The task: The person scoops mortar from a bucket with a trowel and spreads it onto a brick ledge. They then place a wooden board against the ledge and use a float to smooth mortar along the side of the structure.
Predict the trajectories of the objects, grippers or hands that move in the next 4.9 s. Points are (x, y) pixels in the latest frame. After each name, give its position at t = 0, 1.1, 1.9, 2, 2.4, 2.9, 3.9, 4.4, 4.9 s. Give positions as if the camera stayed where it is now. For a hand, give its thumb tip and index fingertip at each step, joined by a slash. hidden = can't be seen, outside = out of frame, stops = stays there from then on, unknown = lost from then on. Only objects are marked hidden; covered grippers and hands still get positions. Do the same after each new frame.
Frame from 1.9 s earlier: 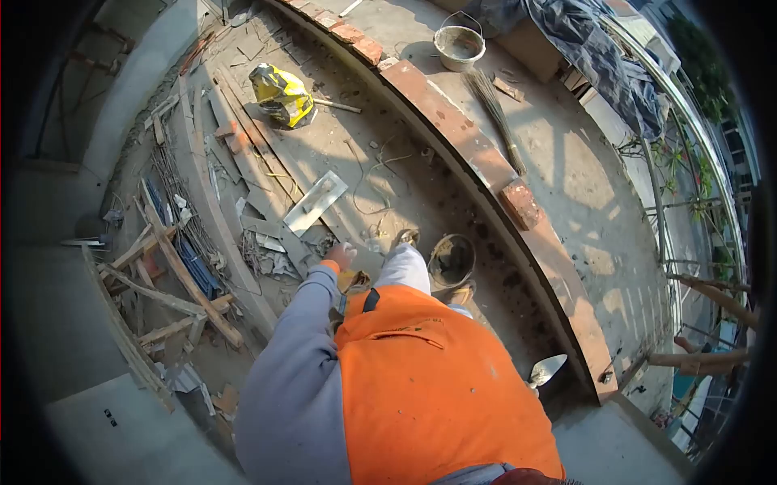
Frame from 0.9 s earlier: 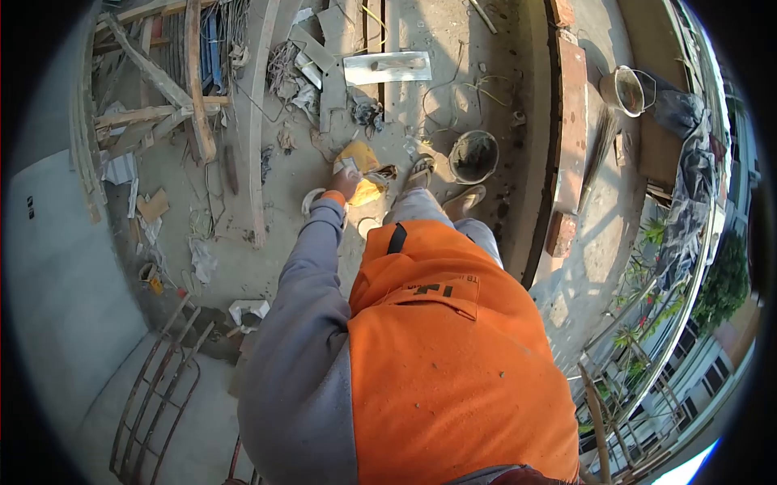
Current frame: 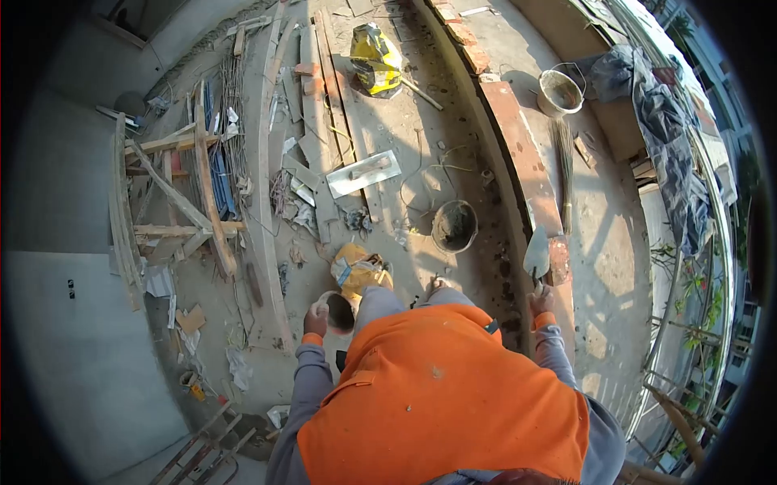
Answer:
pointed steel trowel: (537, 261) (513, 317) (531, 365) (541, 349) (547, 288) (458, 289) (457, 201) (480, 200) (480, 208)
left hand: (326, 306)/(321, 304) (306, 267)/(305, 267) (350, 252)/(349, 248) (350, 254)/(348, 250) (363, 289)/(359, 282) (384, 328)/(385, 327) (432, 243)/(426, 235) (443, 228)/(436, 233) (432, 204)/(426, 208)
right hand: (531, 293)/(540, 287) (495, 349)/(507, 349) (501, 379)/(502, 380) (516, 363)/(516, 365) (532, 327)/(535, 324) (475, 330)/(480, 323) (452, 230)/(457, 227) (468, 225)/(475, 224) (471, 234)/(478, 230)

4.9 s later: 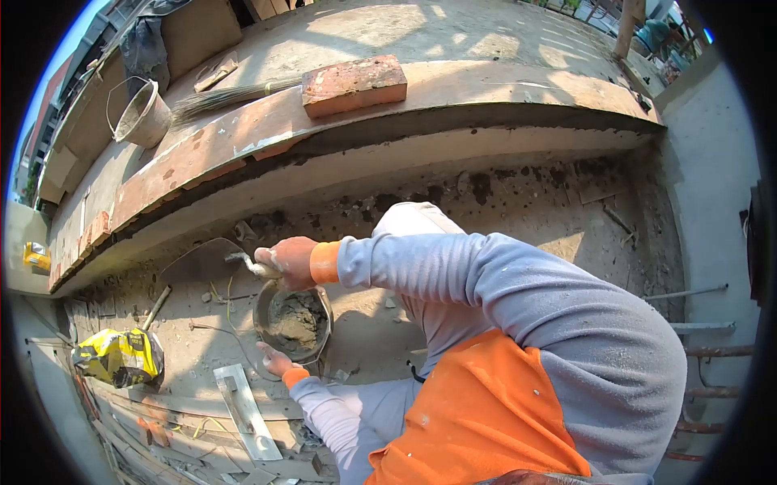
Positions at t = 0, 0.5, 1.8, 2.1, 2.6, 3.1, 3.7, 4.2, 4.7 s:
pointed steel trowel: (218, 261) (279, 314) (278, 317) (301, 329) (315, 342) (301, 316) (316, 351) (289, 338) (290, 317)
dark mortar bucket: (294, 321) (290, 344) (300, 339) (302, 350) (300, 347) (307, 344) (300, 352) (294, 348) (298, 343)
left hand: (258, 339)/(273, 345) (251, 362)/(262, 362) (265, 352)/(274, 353) (267, 361)/(279, 365) (266, 361)/(275, 363) (271, 354)/(280, 356) (264, 369)/(276, 371) (260, 365)/(274, 369) (262, 359)/(277, 363)
right hand: (281, 282)/(273, 265) (316, 300)/(317, 298) (308, 304)/(308, 299) (326, 325)/(327, 316) (333, 339)/(332, 327) (322, 304)/(324, 298) (338, 344)/(335, 340) (320, 329)/(322, 322) (315, 305)/(320, 302)

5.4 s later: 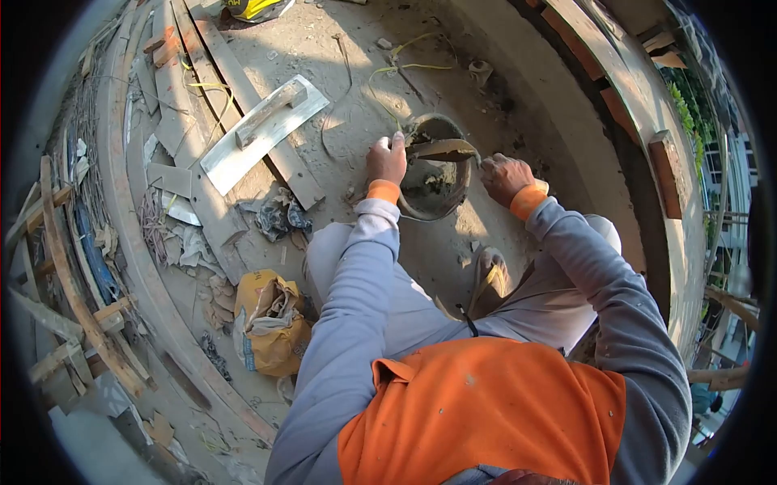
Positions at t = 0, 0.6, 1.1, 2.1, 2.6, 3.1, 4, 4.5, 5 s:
pointed steel trowel: (449, 152) (457, 172) (446, 176) (627, 157) (632, 164) (634, 161) (638, 137) (607, 145) (633, 167)
left hand: (400, 133)/(394, 151) (402, 131)/(397, 148) (377, 126)/(381, 143) (374, 124)/(373, 140) stops
right hand: (488, 175)/(489, 172) (491, 184)/(494, 185) (490, 194)/(487, 183) (644, 193)/(646, 198) (649, 203)/(653, 206) (651, 196)/(657, 198) (656, 176)/(655, 177) (617, 191)/(622, 193) (643, 207)/(646, 210)

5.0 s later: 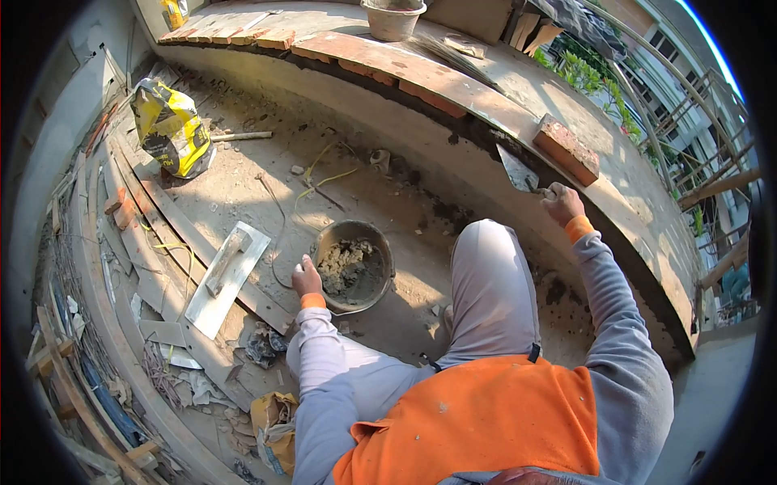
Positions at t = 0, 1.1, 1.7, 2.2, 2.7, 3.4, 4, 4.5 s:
pointed steel trowel: (521, 173) (448, 202) (379, 266) (374, 263) (406, 194) (488, 149) (461, 111) (458, 145)
left hand: (305, 255)/(308, 267) (308, 251)/(314, 265) (326, 246)/(329, 258) (305, 248)/(317, 257) (298, 250)/(317, 262) (298, 254)/(314, 266) stops
right hand: (546, 199)/(552, 199) (509, 233)/(512, 215) (410, 262)/(411, 260) (412, 260)/(405, 249) (466, 209)/(472, 205) (514, 174)/(526, 168) (481, 134)/(493, 137) (483, 172)/(490, 168)

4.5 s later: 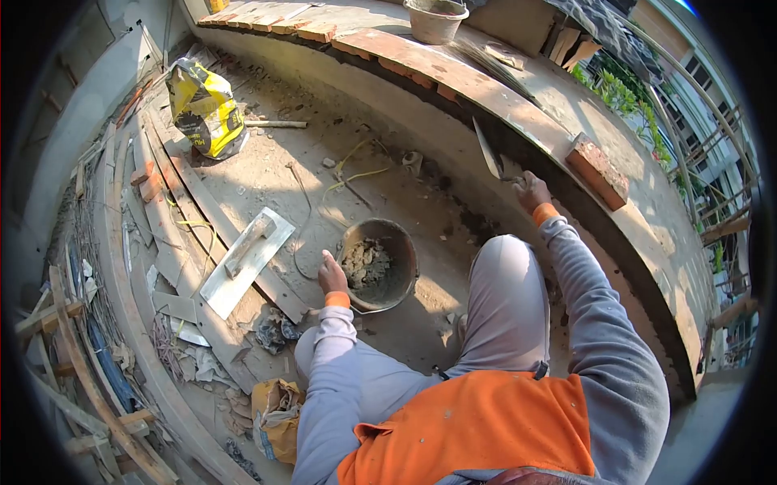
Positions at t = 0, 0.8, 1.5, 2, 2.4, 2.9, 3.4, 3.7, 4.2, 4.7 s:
pointed steel trowel: (492, 155) (453, 171) (473, 140) (519, 159) (415, 148) (403, 224) (387, 265) (403, 238) (397, 278) (398, 259)
left hand: (324, 250)/(336, 263) (324, 247)/(336, 264) (324, 247)/(334, 263) (323, 245)/(334, 262) (327, 244)/(337, 259) (330, 242)/(340, 256) (346, 239)/(352, 255) (353, 239)/(357, 254) (345, 244)/(351, 255) (323, 246)/(336, 253)
right hand: (514, 185)/(521, 181) (509, 190)/(518, 187) (494, 163)/(505, 162) (545, 187)/(559, 183) (456, 156)/(463, 160) (446, 234)/(457, 218) (412, 268)/(417, 267) (432, 243)/(434, 241) (426, 278)/(431, 274) (433, 262)/(435, 253)

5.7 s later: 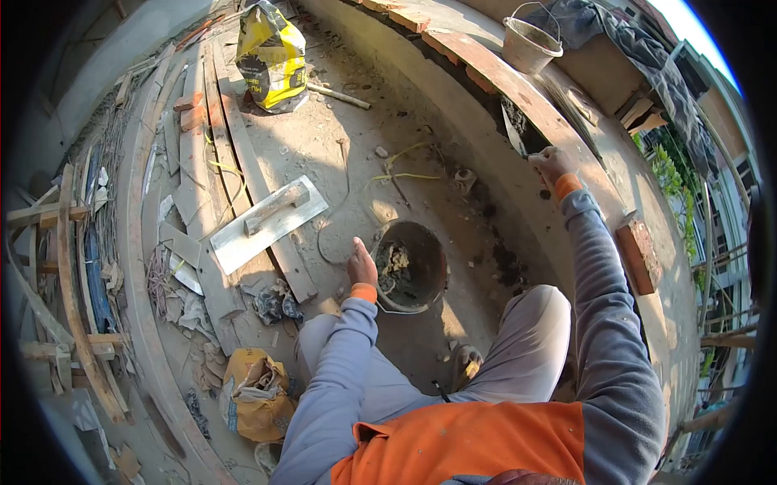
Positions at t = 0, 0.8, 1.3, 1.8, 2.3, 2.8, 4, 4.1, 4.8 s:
pointed steel trowel: (517, 131) (464, 119) (481, 127) (522, 144) (497, 149) (479, 127) (524, 146) (518, 162) (503, 120)
left hand: (356, 237)/(368, 262) (360, 235)/(370, 249) (366, 235)/(374, 250) (363, 235)/(374, 253) (362, 236)/(370, 246) (370, 238)/(377, 249) (367, 240)/(373, 253) stops
right hand: (531, 157)/(536, 163) (499, 133)/(503, 139) (497, 151)/(501, 153) (539, 173)/(544, 174) (534, 176)/(541, 167) (496, 148)/(504, 153) (539, 183)/(548, 187) (541, 193)/(556, 193) (495, 151)/(505, 152)

